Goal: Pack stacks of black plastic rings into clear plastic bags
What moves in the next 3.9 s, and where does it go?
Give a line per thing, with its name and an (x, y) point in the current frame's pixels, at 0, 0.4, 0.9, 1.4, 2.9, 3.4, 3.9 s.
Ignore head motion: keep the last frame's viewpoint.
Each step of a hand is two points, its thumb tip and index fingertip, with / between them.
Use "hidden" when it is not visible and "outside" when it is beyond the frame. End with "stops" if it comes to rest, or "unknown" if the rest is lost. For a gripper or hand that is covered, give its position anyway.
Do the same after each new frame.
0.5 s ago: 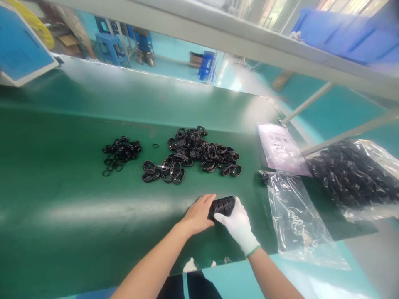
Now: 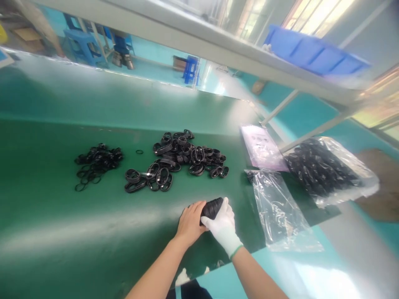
stack of black plastic rings: (212, 210) (206, 207) (247, 228) (288, 257) (268, 185) (263, 186) (258, 189)
clear plastic bag: (279, 209) (279, 209) (279, 209) (291, 204) (296, 197) (288, 200) (287, 203)
left hand: (204, 226)/(205, 204) (199, 219)/(204, 201) (240, 218)/(238, 203) (285, 234)/(286, 236) (283, 190)/(290, 188) (275, 186)/(281, 186) (260, 181)/(254, 185)
right hand: (205, 218)/(227, 200) (203, 215)/(225, 197) (257, 234)/(269, 220) (326, 274)/(314, 246) unknown

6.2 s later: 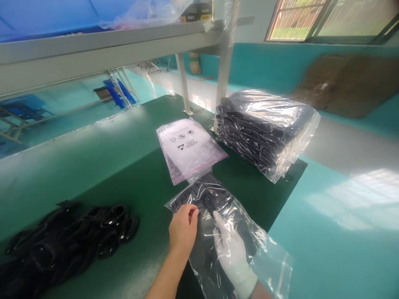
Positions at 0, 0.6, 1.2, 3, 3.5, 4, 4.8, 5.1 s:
stack of black plastic rings: (213, 202) (212, 204) (213, 203) (221, 204) stops
left hand: (196, 210)/(198, 213) (193, 208)/(197, 207) (194, 208)/(197, 206) (208, 259)/(208, 273) (186, 228)/(184, 239) (163, 213)/(166, 202) (116, 289)/(122, 278) (117, 260)/(124, 249)
right hand: (219, 233)/(215, 213) (215, 234)/(212, 213) (213, 228)/(210, 208) (216, 227)/(211, 216) (200, 229)/(203, 203) (223, 278)/(210, 254) unknown

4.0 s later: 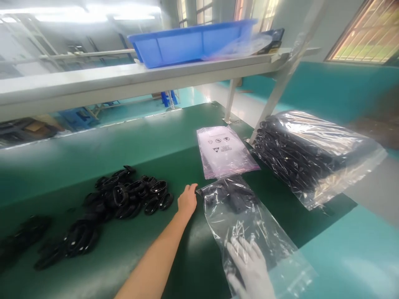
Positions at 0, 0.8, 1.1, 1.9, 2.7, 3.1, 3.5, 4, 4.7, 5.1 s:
stack of black plastic rings: hidden hidden (160, 205) (129, 258) (123, 264) (147, 247) (145, 250) (148, 252) (146, 251) (151, 249)
black oval plastic ring: hidden hidden hidden (116, 222) (116, 222) (120, 231) (126, 249) (138, 256) hidden hidden
black oval plastic ring: hidden hidden hidden hidden hidden hidden (121, 228) (121, 228) (121, 228) (123, 257)
left hand: (194, 195)/(197, 188) (155, 234)/(159, 229) (158, 215)/(163, 210) (127, 256)/(139, 241) (119, 241)/(126, 233) (115, 238)/(123, 235) (133, 253)/(126, 243) (140, 274)/(144, 238) (139, 262)/(136, 234) (117, 257)/(131, 243)

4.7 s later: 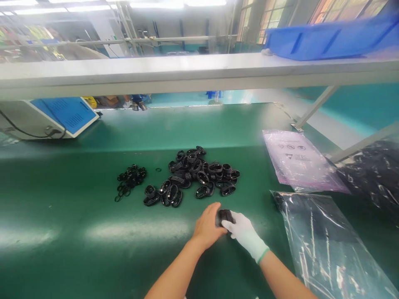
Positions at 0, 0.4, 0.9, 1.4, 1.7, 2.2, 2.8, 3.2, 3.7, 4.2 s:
black oval plastic ring: (204, 192) (208, 215) (214, 219) (216, 220) hidden hidden hidden hidden hidden hidden
black oval plastic ring: hidden (209, 188) (209, 188) (209, 188) (209, 186) (211, 224) (210, 219) (210, 221) hidden hidden
black oval plastic ring: (203, 178) (203, 178) (203, 178) (203, 178) (203, 178) (203, 178) (203, 178) (203, 178) (200, 197) (207, 213)
left hand: (221, 224)/(217, 202) (203, 213)/(213, 207) (214, 234)/(214, 208) (214, 229)/(218, 209) (207, 193)/(212, 195) (213, 214)/(211, 220) (214, 229)/(210, 205) (215, 237)/(212, 209) (196, 205)/(200, 199) (197, 222)/(207, 207)
right hand: (225, 222)/(223, 217) (224, 221)/(222, 216) (226, 221)/(224, 214) (221, 222)/(224, 215) (220, 222)/(223, 217) (220, 221)/(223, 217) (216, 224)/(226, 214) stops

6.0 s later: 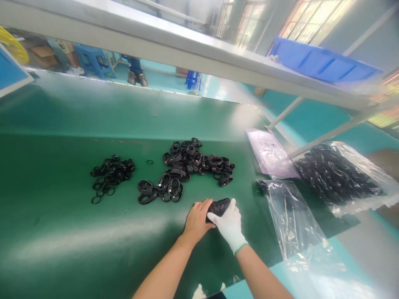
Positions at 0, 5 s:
clear plastic bag: (297, 226) (287, 213)
stack of black plastic rings: (219, 208) (285, 189)
left hand: (212, 224)/(214, 200) (284, 180)/(286, 181)
right hand: (212, 212)/(235, 200) (288, 196)/(288, 192)

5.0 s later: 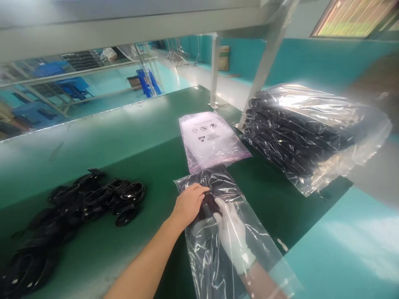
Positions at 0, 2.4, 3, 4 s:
clear plastic bag: (228, 234) (220, 240) (220, 230) (221, 232)
stack of black plastic rings: (209, 205) (198, 213) (206, 207) (204, 209)
left hand: (201, 194)/(208, 191) (193, 286)/outside (206, 211)/(209, 198) (202, 214)/(202, 199)
right hand: (217, 213)/(220, 203) (204, 244)/(197, 233) (216, 224)/(213, 215) (216, 218)/(215, 207)

